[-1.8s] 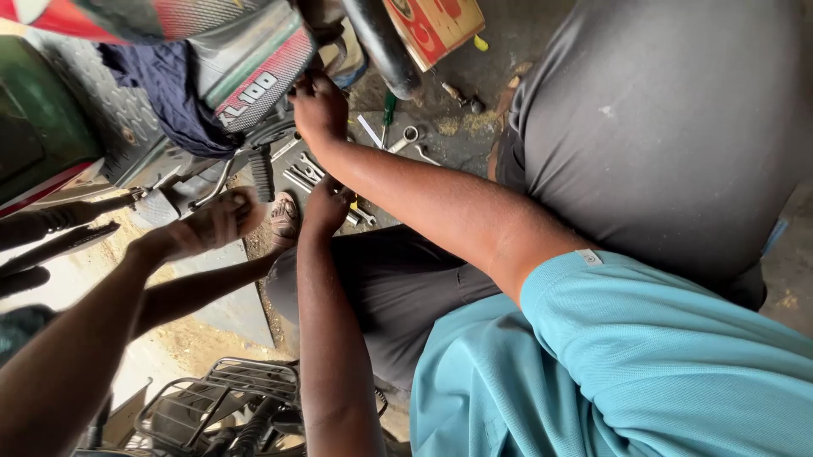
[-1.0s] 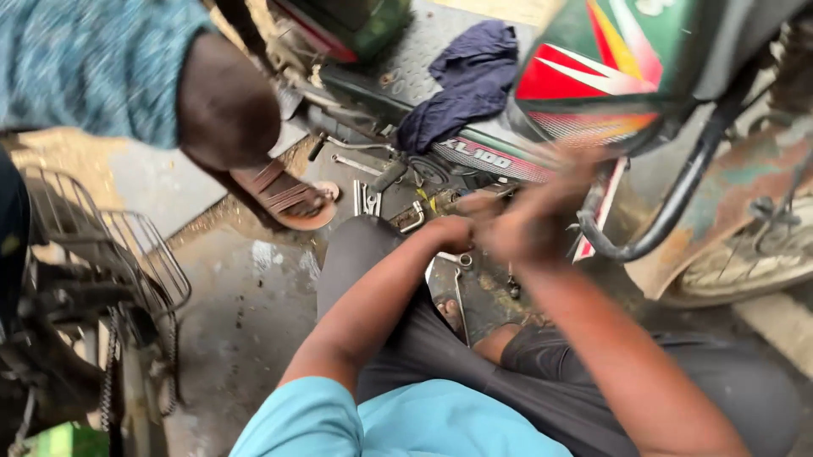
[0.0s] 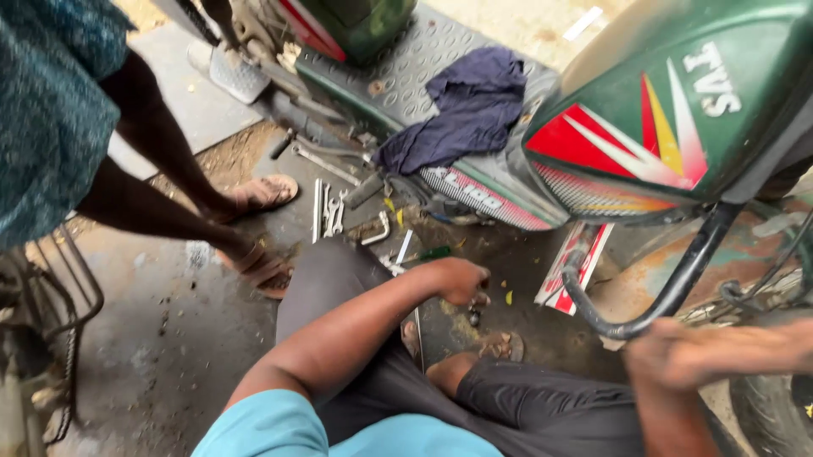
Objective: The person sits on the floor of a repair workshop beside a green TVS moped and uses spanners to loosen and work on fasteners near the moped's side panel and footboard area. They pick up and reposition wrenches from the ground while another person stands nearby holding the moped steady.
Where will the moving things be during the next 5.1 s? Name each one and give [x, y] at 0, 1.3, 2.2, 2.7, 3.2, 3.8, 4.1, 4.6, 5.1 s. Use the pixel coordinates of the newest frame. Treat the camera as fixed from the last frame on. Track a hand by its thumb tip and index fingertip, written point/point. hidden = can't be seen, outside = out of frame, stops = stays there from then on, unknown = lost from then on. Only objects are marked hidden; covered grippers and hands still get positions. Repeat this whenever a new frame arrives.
left hand: [486, 299]/[482, 281] [487, 303]/[479, 289] [487, 301]/[482, 287] [488, 303]/[484, 289] [477, 297]/[475, 282] [486, 295]/[486, 288] [493, 301]/[500, 290] [486, 298]/[484, 283] [486, 299]/[483, 286]
right hand: [650, 326]/[794, 346] [614, 414]/[639, 402] [613, 336]/[742, 318] [612, 313]/[667, 279] outside [551, 265]/[625, 235] [475, 318]/[509, 261] [557, 339]/[567, 286] [552, 346]/[562, 288]

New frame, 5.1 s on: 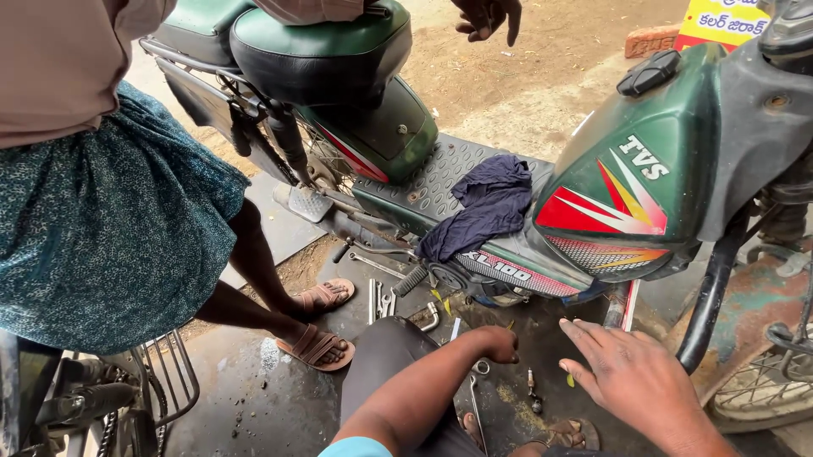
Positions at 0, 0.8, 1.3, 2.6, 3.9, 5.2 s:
left hand: [516, 362]/[512, 352] [516, 363]/[513, 353] [516, 362]/[512, 354] [513, 358]/[511, 348] [493, 334]/[484, 333] [497, 315]/[493, 308]
right hand: [566, 367]/[566, 314] [569, 371]/[568, 317] [569, 373]/[568, 319] [568, 371]/[565, 320] [572, 337]/[581, 309] [576, 340]/[587, 311]

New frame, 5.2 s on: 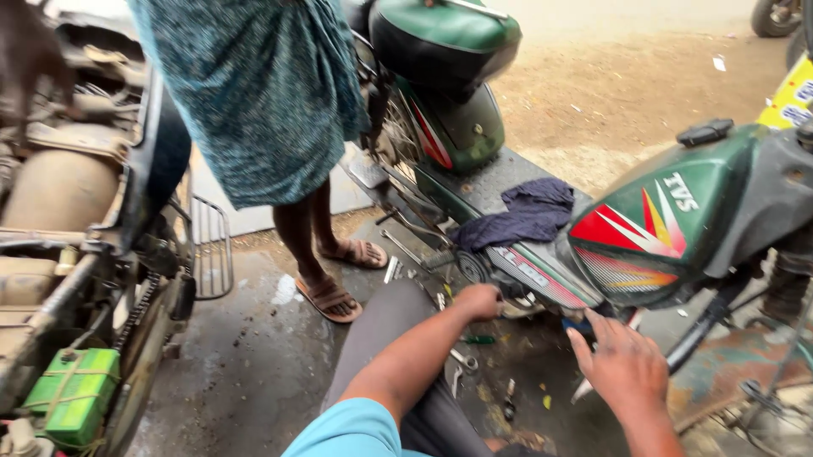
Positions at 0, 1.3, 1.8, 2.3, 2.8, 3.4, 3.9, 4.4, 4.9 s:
left hand: [502, 307]/[500, 301] [514, 329]/[514, 326] [512, 328]/[510, 325] [511, 327]/[509, 324] [514, 350]/[512, 339] [524, 321]/[521, 313] [508, 290]/[502, 287] [490, 294]/[485, 289] [499, 294]/[491, 289]
right hand: [572, 330]/[592, 311] [571, 320]/[589, 301] [569, 321]/[586, 301] [567, 321]/[584, 300] [578, 322]/[600, 302] [508, 363]/[520, 353] [539, 297]/[534, 296] [525, 294]/[523, 289] [538, 303]/[531, 291]

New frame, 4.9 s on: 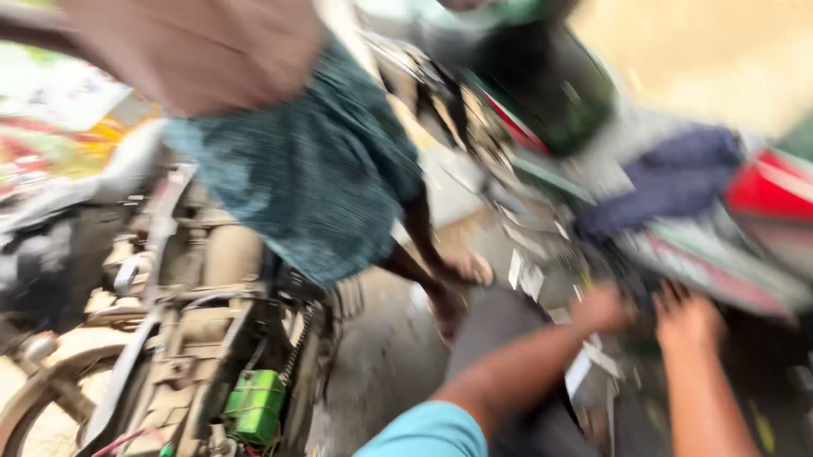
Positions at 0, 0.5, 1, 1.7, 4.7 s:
left hand: [616, 291]/[605, 285] [625, 303]/[618, 299] [549, 275]/[578, 247] [632, 303]/[622, 300] [657, 306]/[650, 301]
right hand: [685, 287]/[672, 273] [684, 275]/[675, 274] [527, 289]/[556, 256] [647, 242]/[789, 237] outside

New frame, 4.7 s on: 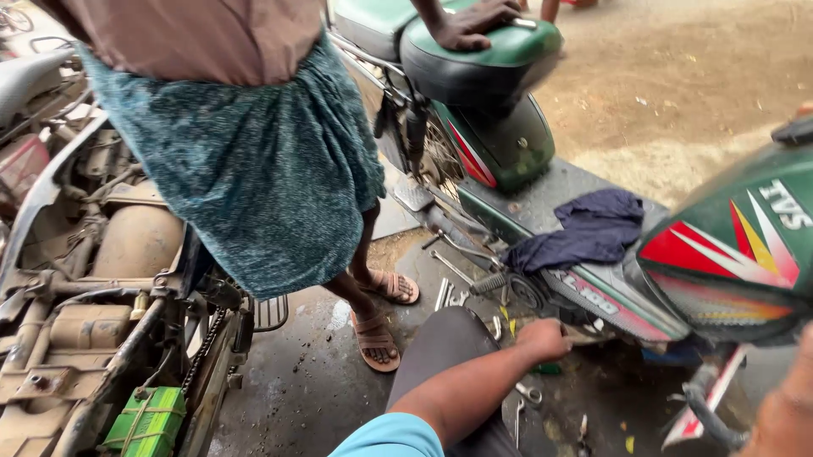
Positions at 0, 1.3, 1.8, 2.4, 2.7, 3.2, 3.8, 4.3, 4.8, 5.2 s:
black and metal spark plug cap: [583, 449] hidden hidden [568, 387] [591, 353] [591, 346] [588, 347] [577, 339] [581, 355] [576, 340]
left hand: [569, 340]/[563, 336] [552, 322]/[541, 303] [562, 316]/[556, 322] [585, 323]/[578, 330] [577, 319]/[569, 324] stops
right hand: [788, 376]/[785, 361] [545, 353]/[558, 328] [556, 436]/[557, 438] [561, 392]/[570, 389] [575, 354]/[581, 346] [578, 347]/[587, 341] [572, 342]/[581, 339] [576, 338]/[581, 339] [569, 349]/[581, 343] [605, 338]/[594, 340]

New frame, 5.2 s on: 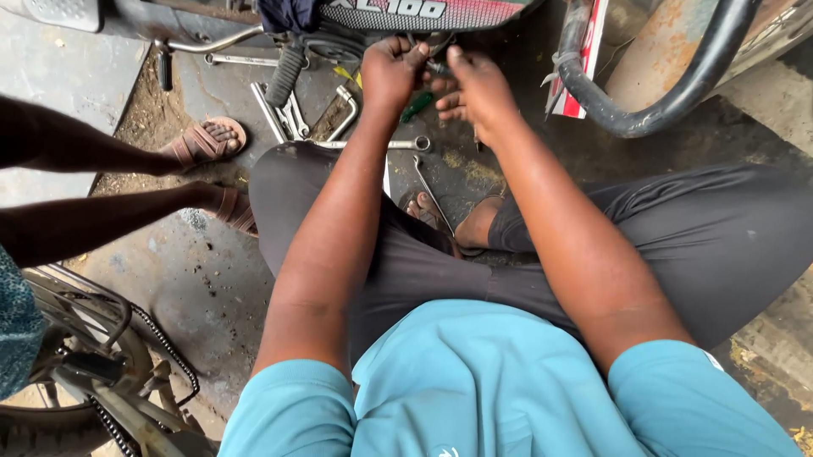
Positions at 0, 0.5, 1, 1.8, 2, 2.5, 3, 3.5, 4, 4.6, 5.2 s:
black and metal spark plug cap: [440, 69] [450, 82] [459, 58] [463, 74] [465, 71] [457, 87] [457, 84] [446, 94] [442, 86] [433, 94] [443, 84]
left hand: [426, 44]/[425, 56] [422, 42]/[421, 55] [423, 43]/[422, 57] [442, 52]/[440, 68] [439, 46]/[438, 62] [434, 47]/[434, 59] [433, 54]/[433, 68] [427, 53]/[428, 71] [419, 60]/[421, 73] [410, 60]/[411, 77] [411, 63]/[412, 77]
right hand: [465, 43]/[456, 52] [466, 57]/[450, 61] [443, 68]/[470, 53] [470, 56]/[466, 77] [461, 82]/[492, 59] [463, 87]/[467, 52] [455, 103]/[473, 73] [449, 103]/[452, 76] [433, 103]/[451, 73] [424, 103]/[442, 87] [432, 88]/[442, 70]

